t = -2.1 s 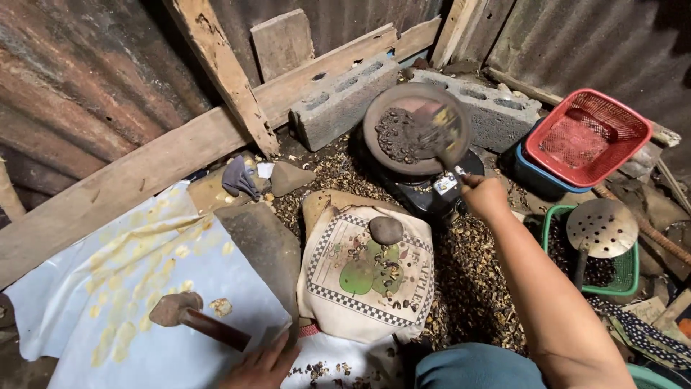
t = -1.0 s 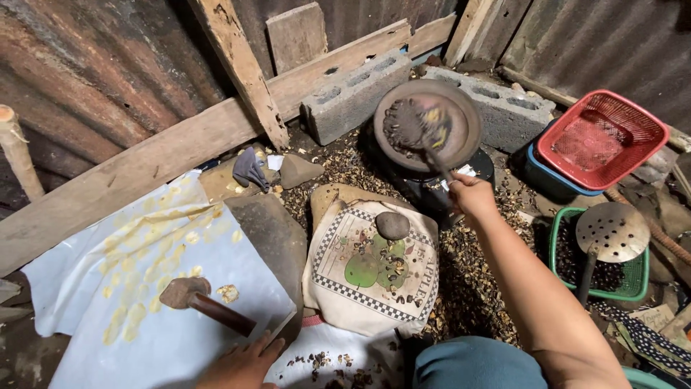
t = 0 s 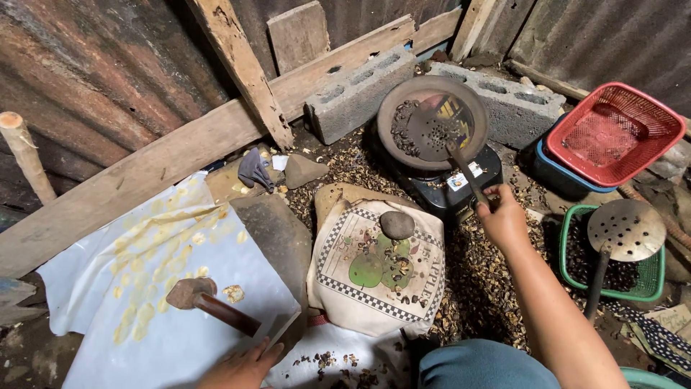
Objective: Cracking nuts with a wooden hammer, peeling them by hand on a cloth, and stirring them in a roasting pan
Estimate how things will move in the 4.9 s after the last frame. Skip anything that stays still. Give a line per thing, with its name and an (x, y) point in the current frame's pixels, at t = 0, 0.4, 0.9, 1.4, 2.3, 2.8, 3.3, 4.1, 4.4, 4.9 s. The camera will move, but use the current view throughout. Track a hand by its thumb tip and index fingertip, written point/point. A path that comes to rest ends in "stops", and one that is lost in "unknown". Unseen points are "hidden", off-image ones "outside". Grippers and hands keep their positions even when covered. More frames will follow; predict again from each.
perforated metal skimmer with wooden handle: (446, 138) (437, 144) (437, 143) (434, 145) (440, 142) (433, 151) (376, 218) (416, 148) stops
round grey stone: (396, 225) (396, 225) (396, 225) (396, 225) (396, 225) (396, 225) (390, 230) (380, 238) (393, 235) (375, 244)
left hand: (263, 378)/(276, 346) (265, 374)/(277, 349) (268, 387)/(277, 350) (270, 384)/(280, 352) outside/(295, 354) (348, 254)/(347, 235) (372, 263)/(333, 232) (352, 265)/(357, 243) (353, 259)/(355, 250) (358, 261)/(355, 254)
right hand: (481, 206)/(486, 194) (475, 197)/(477, 193) (474, 197)/(476, 192) (475, 197)/(478, 192) (475, 197)/(479, 192) (482, 208)/(486, 199) (473, 264)/(465, 248) (382, 257)/(373, 233) (393, 249)/(393, 226) (376, 249)/(374, 231)

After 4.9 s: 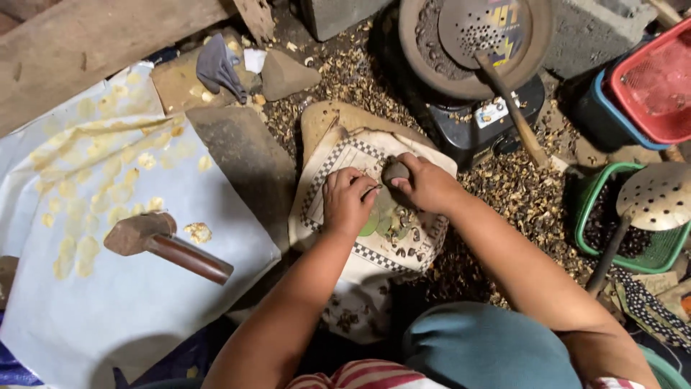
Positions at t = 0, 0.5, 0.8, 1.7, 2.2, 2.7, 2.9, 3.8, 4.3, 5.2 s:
round grey stone: (396, 173) (381, 184) (390, 169) (381, 174) (370, 189) (380, 184) (385, 181) (378, 187) (372, 172) (370, 181)
left hand: (375, 191)/(372, 183) (361, 193)/(364, 179) (361, 192)/(363, 181) (363, 191)/(362, 180) (367, 203)/(352, 166) (363, 194)/(356, 187) (368, 198)/(361, 182) (365, 199)/(359, 184) (351, 198)/(350, 186) (348, 197)/(347, 185)
right hand: (400, 182)/(400, 160) (383, 197)/(381, 175) (391, 183)/(396, 162) (381, 186)/(384, 165) (378, 202)/(377, 176) (382, 203)/(380, 181) (386, 201)/(387, 177) (380, 201)/(380, 174) (374, 191)/(376, 167) (373, 195)/(377, 175)

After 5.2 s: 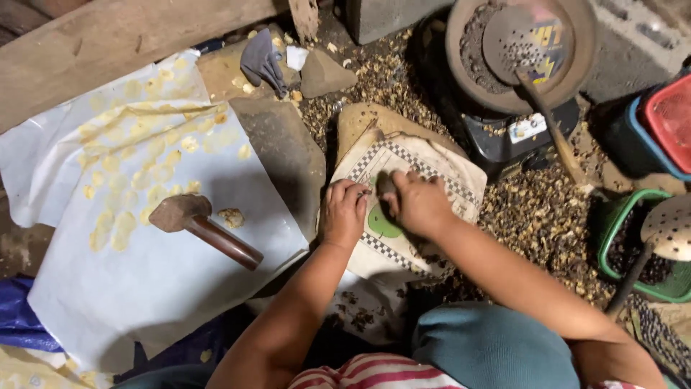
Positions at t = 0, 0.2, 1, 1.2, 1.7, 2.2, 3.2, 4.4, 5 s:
round grey stone: (388, 187) (390, 199) (384, 189) (381, 192) (372, 189) (404, 164) stops
handful of peeled yellow nut kernels: hidden hidden hidden hidden hidden (384, 212) hidden hidden (356, 230)
left hand: (367, 200)/(368, 189) (376, 203)/(372, 193) (371, 213)/(350, 184) (372, 214)/(349, 184) (369, 213)/(353, 183) (371, 215)/(351, 185) (373, 204)/(373, 202) (357, 221)/(357, 214) (352, 210)/(364, 217)
right hand: (392, 201)/(397, 181) (394, 217)/(393, 191) (390, 198)/(392, 180) (387, 203)/(389, 183) (375, 200)/(379, 179) (409, 192)/(405, 180) (399, 221)/(402, 213) (398, 210)/(399, 205) (398, 194)/(398, 188)

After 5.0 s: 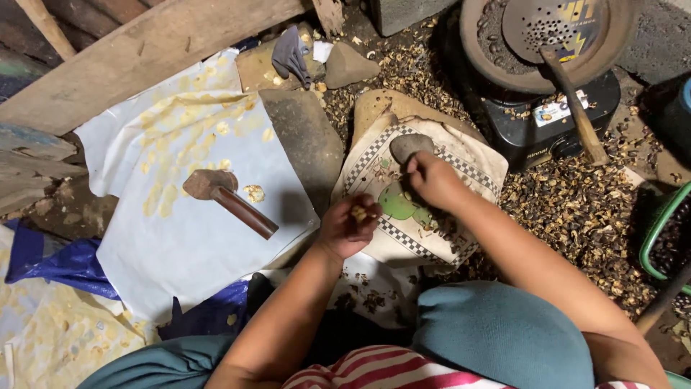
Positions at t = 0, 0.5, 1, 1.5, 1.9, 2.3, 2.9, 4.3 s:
hammer with short brown handle: (223, 194) (223, 194) (223, 194) (238, 217) (288, 164) (293, 157) (278, 134) (254, 114)
handful of peeled yellow nut kernels: (358, 214) (389, 221) (373, 200) (192, 205) hidden hidden hidden hidden
left hand: (359, 194)/(369, 202) (391, 205)/(397, 213) (382, 179)/(394, 183) (203, 182)/(205, 179) (230, 181)/(222, 170) (244, 168)/(245, 162) (253, 149)/(242, 139) (219, 176)/(213, 166)
right hand: (411, 183)/(411, 177) (414, 194)/(416, 185) (432, 181)/(433, 163) (254, 235)/(276, 211) (305, 185)/(328, 175) (309, 175)/(332, 170) (291, 143)/(310, 129) (270, 137)/(284, 119)

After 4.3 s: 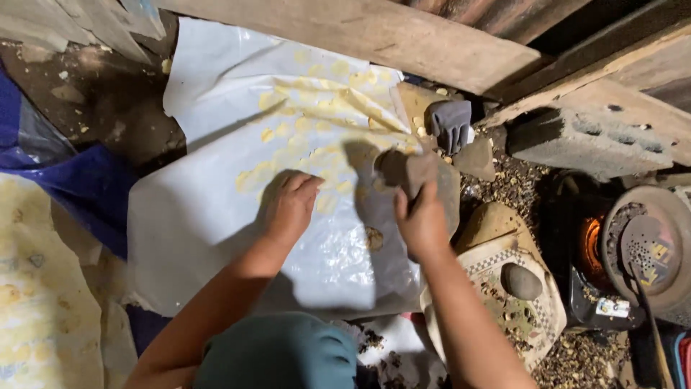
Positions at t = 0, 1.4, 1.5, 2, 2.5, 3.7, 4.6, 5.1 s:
hammer with short brown handle: (410, 176) (387, 154) (401, 144) (409, 214) (429, 212) (378, 203) (422, 198) (357, 222)
left hand: (318, 190)/(321, 178) (314, 211)/(304, 179) (318, 209)/(315, 183) (342, 199)/(342, 197) (363, 195)/(365, 187) (331, 199)/(336, 179) (339, 208)/(331, 206) (308, 207)/(311, 200)
right hand: (396, 196)/(415, 189) (383, 175)/(401, 169) (388, 168)/(409, 167) (399, 231)/(419, 233) (412, 224)/(423, 211) (371, 218)/(389, 221) (402, 229)/(408, 228) (354, 238)/(375, 232)

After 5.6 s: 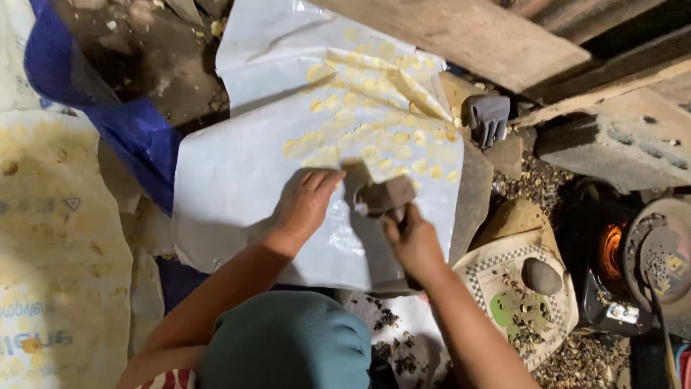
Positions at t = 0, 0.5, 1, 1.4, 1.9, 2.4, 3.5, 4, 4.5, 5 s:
perforated metal skimmer with wooden handle: (660, 276) (660, 276) (660, 276) (660, 276) (660, 276) (660, 276) outside outside outside outside
hammer with short brown handle: (389, 200) (361, 196) (365, 183) (363, 172) (370, 193) (445, 260) outside stops
white plastic sheet with yellow spots: (322, 184) (322, 184) (322, 184) (322, 184) (322, 184) (352, 175) outside stops
left hand: (335, 190)/(342, 178) (331, 186)/(332, 162) (318, 171)/(316, 150) (310, 174)/(315, 148) (318, 176)/(320, 147) (344, 156)/(339, 127) (350, 292)/(358, 288) (376, 295)/(388, 283) (384, 310)/(393, 294) (403, 328)/(431, 306)
right hand: (384, 226)/(401, 221) (374, 216)/(386, 210) (367, 202)/(390, 201) (368, 192)/(389, 190) (364, 204)/(383, 198) (398, 261)/(417, 256) (651, 387)/(657, 373) outside/(689, 382) (645, 375)/(641, 362) (650, 383)/(660, 368)

